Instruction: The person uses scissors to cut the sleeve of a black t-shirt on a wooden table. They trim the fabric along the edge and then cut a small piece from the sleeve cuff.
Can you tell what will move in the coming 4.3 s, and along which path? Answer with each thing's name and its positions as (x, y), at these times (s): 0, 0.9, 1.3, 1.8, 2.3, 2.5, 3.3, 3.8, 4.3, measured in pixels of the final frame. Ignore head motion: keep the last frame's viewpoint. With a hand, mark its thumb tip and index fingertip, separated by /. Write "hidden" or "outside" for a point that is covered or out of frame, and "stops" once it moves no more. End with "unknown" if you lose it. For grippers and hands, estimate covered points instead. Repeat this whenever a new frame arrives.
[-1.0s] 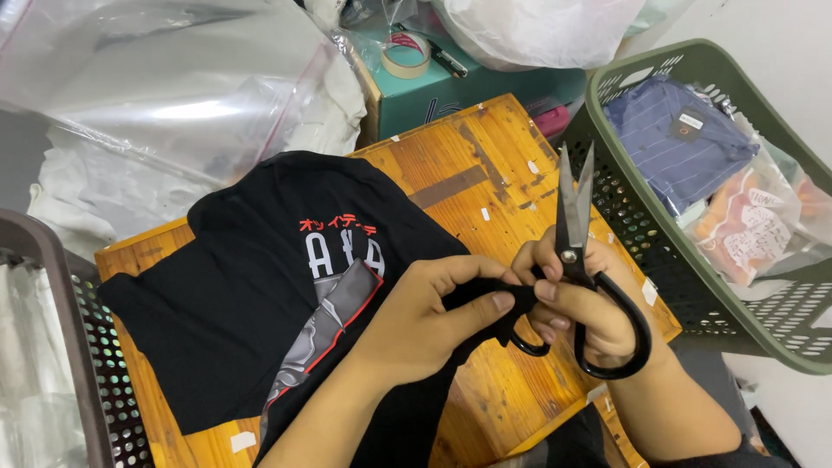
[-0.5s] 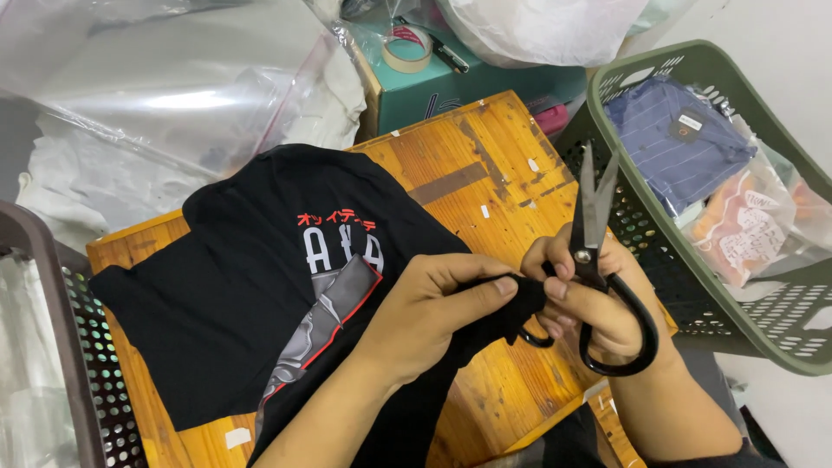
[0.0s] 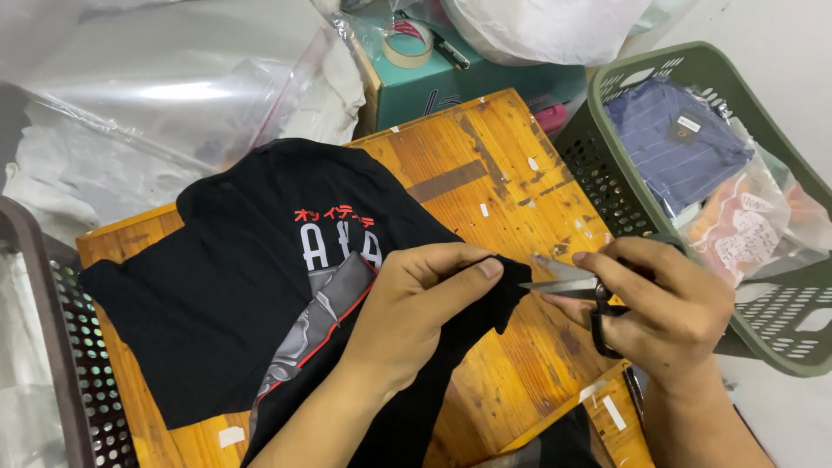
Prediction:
black-handled scissors: (599, 289) (592, 288) (589, 290) (588, 292) (605, 279) (560, 264) (513, 243) stops
black printed t-shirt: (302, 290) (308, 291) (314, 289) (314, 290) (311, 290) (310, 294) (338, 328) (323, 350) (317, 392)
left hand: (501, 268)/(516, 276) (499, 266)/(518, 271) (501, 270)/(518, 275) (502, 274)/(519, 279) (501, 266)/(517, 277) (499, 262)/(498, 271) (343, 175)/(408, 207) (409, 335)/(408, 328) (206, 404)/(172, 376)
right hand: (557, 293)/(587, 262) (616, 257)/(588, 263) (606, 256)/(584, 262) (615, 258)/(585, 263) (557, 308)/(574, 262) (524, 280)/(544, 234) (520, 253)/(520, 234) (454, 304)/(450, 311) (491, 304)/(534, 299)

